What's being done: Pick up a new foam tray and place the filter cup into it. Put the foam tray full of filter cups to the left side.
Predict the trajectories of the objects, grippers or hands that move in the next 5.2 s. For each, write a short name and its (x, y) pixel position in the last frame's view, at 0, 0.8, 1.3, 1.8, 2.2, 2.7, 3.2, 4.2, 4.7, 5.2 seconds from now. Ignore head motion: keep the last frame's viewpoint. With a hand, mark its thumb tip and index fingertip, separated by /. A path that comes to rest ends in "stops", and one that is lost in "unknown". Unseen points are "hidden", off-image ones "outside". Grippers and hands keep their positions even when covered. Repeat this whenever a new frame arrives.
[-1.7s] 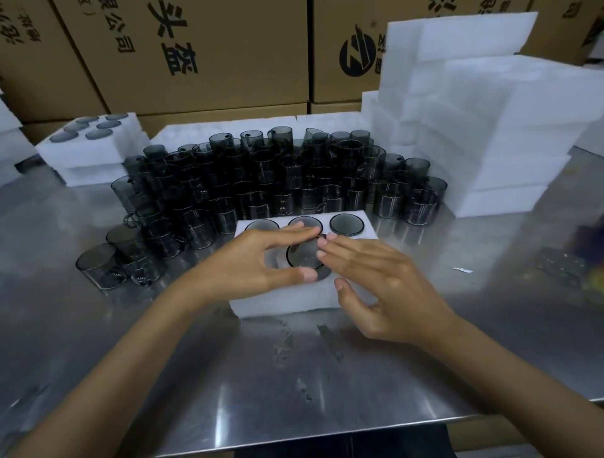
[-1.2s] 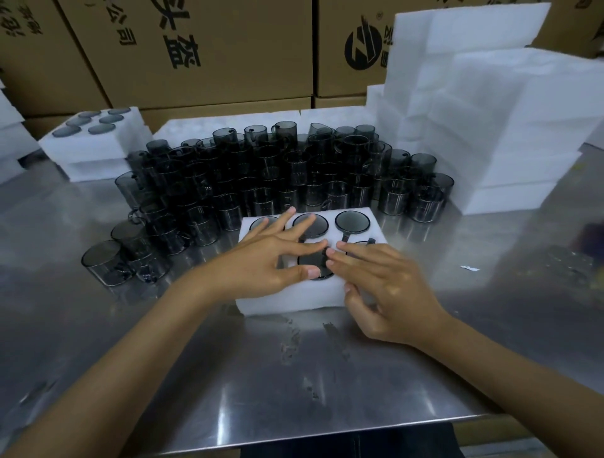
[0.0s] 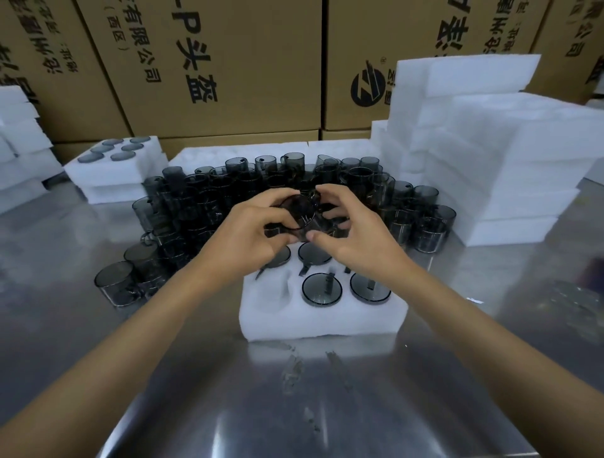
white foam tray: (323, 293) (323, 293) (323, 293) (323, 293) (323, 293) (323, 293) (320, 279) (118, 104) (103, 138) (103, 140)
smoky gray filter cup: (322, 289) (322, 289) (322, 289) (322, 289) (322, 289) (322, 289) (321, 289) (138, 91) (121, 122) (119, 124)
smoky gray filter cup: (304, 213) (266, 285) (271, 293) (271, 293) (272, 293) (272, 293) (272, 294) (121, 106) (109, 130) (107, 132)
left hand: (293, 237)/(300, 231) (266, 306)/(277, 257) (271, 301)/(284, 271) (272, 303)/(286, 274) (209, 212)/(206, 190) (226, 217)/(226, 193) (272, 269)/(263, 226) (116, 98)/(108, 108) (95, 127)/(88, 141) (191, 142)/(162, 140)
right hand: (307, 234)/(314, 189) (280, 299)/(283, 257) (287, 290)/(281, 273) (287, 293)/(281, 274) (287, 293)/(285, 252) (291, 283)/(289, 249) (361, 252)/(355, 246) (269, 156)/(275, 144) (287, 158)/(291, 149) (292, 159)/(294, 147)

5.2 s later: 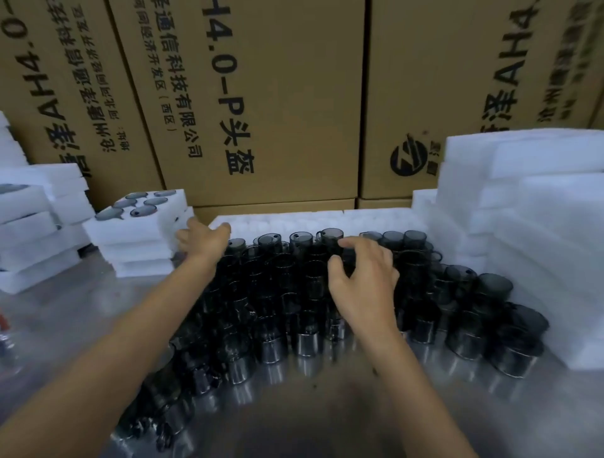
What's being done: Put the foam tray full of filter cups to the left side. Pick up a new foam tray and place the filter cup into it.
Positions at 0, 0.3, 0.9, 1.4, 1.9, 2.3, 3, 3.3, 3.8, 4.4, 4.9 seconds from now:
white foam tray: (568, 210) (568, 210) outside (412, 364) outside (380, 443) (365, 432) stops
smoky gray filter cup: hidden hidden hidden hidden hidden hidden (222, 304) (226, 302) (306, 359) (304, 374) (306, 378)
left hand: (223, 225)/(193, 221) (380, 230)/(363, 210) (522, 214)/(512, 206) (334, 312)/(332, 304) (314, 409)/(311, 392) (312, 361)/(316, 354) (237, 319)/(227, 286) (250, 315)/(245, 309) (311, 374)/(315, 313) (307, 387)/(312, 327) (293, 375)/(301, 334)
right hand: (335, 255)/(337, 240) (427, 260)/(426, 239) outside (520, 451)/(507, 433) (406, 421)/(396, 374) (393, 371)/(389, 355) (419, 337)/(406, 334) (436, 338)/(421, 333) (321, 340)/(310, 320) (322, 356)/(312, 338) (321, 384)/(309, 343)

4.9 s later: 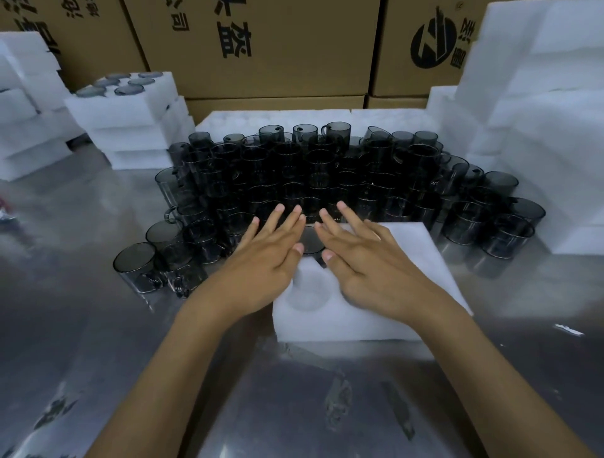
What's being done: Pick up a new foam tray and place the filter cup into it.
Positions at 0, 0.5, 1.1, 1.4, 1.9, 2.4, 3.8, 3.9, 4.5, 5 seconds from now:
smoky gray filter cup: hidden hidden (314, 203) (336, 172) (359, 218) (381, 213) (366, 243) stops
smoky gray filter cup: hidden hidden hidden hidden hidden hidden hidden hidden (321, 169) (423, 232)
left hand: (298, 244)/(306, 212) (294, 212)/(307, 192) (317, 201)/(317, 207) (320, 164)/(324, 168) (378, 203)/(369, 209) (361, 217)/(366, 207) (351, 252)/(364, 225) (350, 236)/(363, 220) (331, 171)/(327, 169) (395, 237)/(403, 228)
right hand: (325, 250)/(313, 219) (336, 230)/(326, 209) (382, 213)/(362, 207) (368, 207)/(363, 194) (353, 235)/(366, 201) (388, 217)/(378, 189) (384, 236)/(359, 226) (385, 231)/(359, 227) (442, 197)/(412, 201) (439, 201)/(427, 192)

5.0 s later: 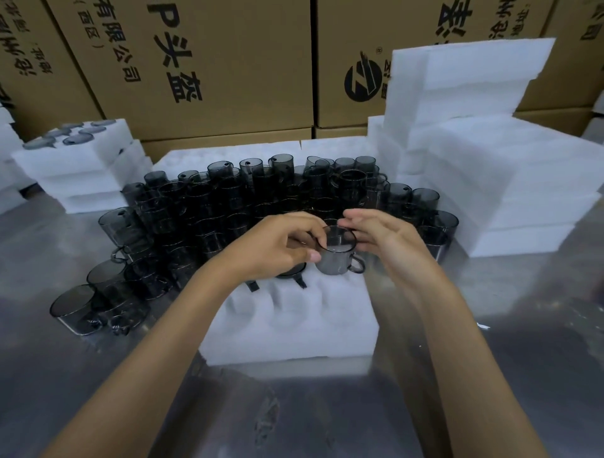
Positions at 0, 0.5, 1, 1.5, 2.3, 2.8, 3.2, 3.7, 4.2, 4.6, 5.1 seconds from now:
smoky gray filter cup: (336, 250) (331, 257) stops
smoky gray filter cup: hidden hidden hidden (351, 204) (376, 207) (338, 289) (338, 299) (341, 308) (329, 303) stops
smoky gray filter cup: hidden hidden hidden hidden hidden hidden hidden hidden (370, 191) (363, 187) (285, 278)
left hand: (318, 256)/(324, 248) (326, 269)/(334, 230) (328, 272)/(334, 239) (336, 210)/(344, 198) (342, 205)/(345, 207) (324, 259)/(336, 258) (325, 278)/(333, 271) (327, 304)/(336, 270) (295, 242)/(303, 233) (295, 246)/(304, 238) (256, 231)/(277, 227)
right hand: (353, 221)/(342, 214) (331, 248)/(332, 234) (336, 267)/(330, 241) (379, 226)/(361, 233) (396, 205)/(379, 206) (350, 304)/(337, 267) (353, 300)/(342, 255) (349, 306)/(336, 273) (360, 198)/(361, 176) (357, 190)/(356, 186) (280, 293)/(282, 238)

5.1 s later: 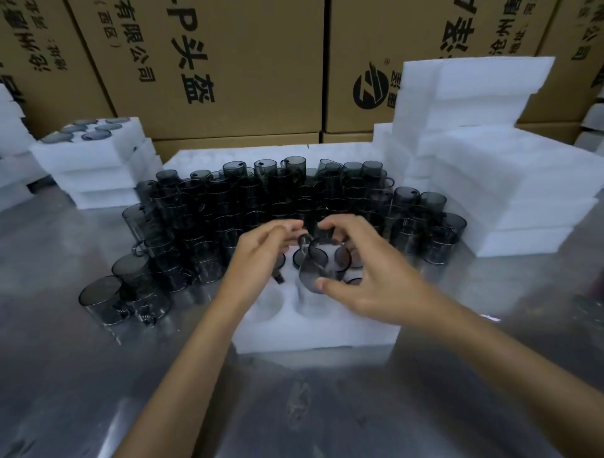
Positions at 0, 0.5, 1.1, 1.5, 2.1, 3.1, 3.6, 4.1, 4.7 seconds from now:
smoky gray filter cup: (320, 267) (313, 287) (313, 294) (311, 300) (310, 301) (310, 301) hidden hidden hidden
smoky gray filter cup: (142, 222) (142, 222) (142, 222) (142, 222) (144, 217) (251, 301) (255, 304) (253, 308) (258, 307)
left hand: (285, 225)/(305, 222) (291, 258)/(305, 248) (294, 281)/(303, 252) (293, 286)/(306, 265) (176, 224)/(151, 193) (271, 316)/(264, 258) (264, 301)/(265, 258) (261, 309)/(268, 269) (257, 304)/(263, 271)
right hand: (314, 282)/(315, 231) (299, 305)/(298, 255) (305, 324)/(311, 253) (297, 345)/(307, 266) (309, 287)/(296, 278) (292, 270)/(268, 249) (278, 311)/(266, 290) (276, 319)/(268, 303) (275, 318)/(264, 299)

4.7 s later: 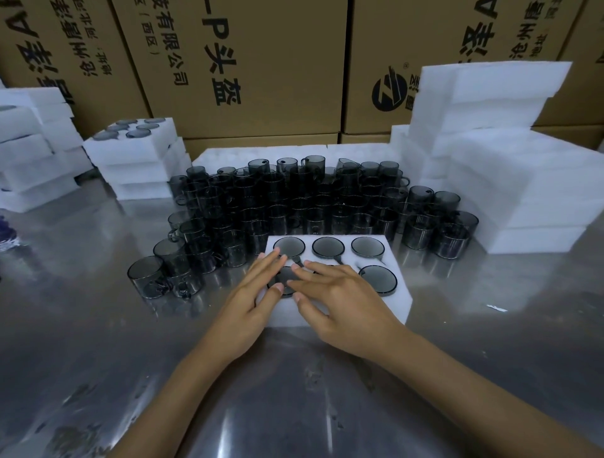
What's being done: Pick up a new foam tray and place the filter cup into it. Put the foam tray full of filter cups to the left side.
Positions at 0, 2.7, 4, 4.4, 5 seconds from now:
white foam tray: (333, 281) (121, 210) (129, 211) stops
white foam tray: (530, 162) (530, 162) (559, 163) (388, 241) (355, 291)
smoky gray filter cup: (289, 247) (88, 214) (98, 213) stops
smoky gray filter cup: (327, 247) (107, 198) (114, 198) stops
smoky gray filter cup: (367, 246) (122, 185) (129, 185) stops
smoky gray filter cup: (378, 280) (151, 184) (157, 184) stops
smoky gray filter cup: (284, 281) (121, 214) (129, 212) stops
left hand: (280, 285)/(286, 256) (139, 205)/(112, 220) (346, 245)/(336, 223) (290, 208)/(295, 194) (295, 253)/(307, 237)
right hand: (297, 295)/(287, 280) (380, 238)/(353, 257) (506, 184)/(517, 162) (440, 282)/(421, 250) (397, 251)/(389, 258)

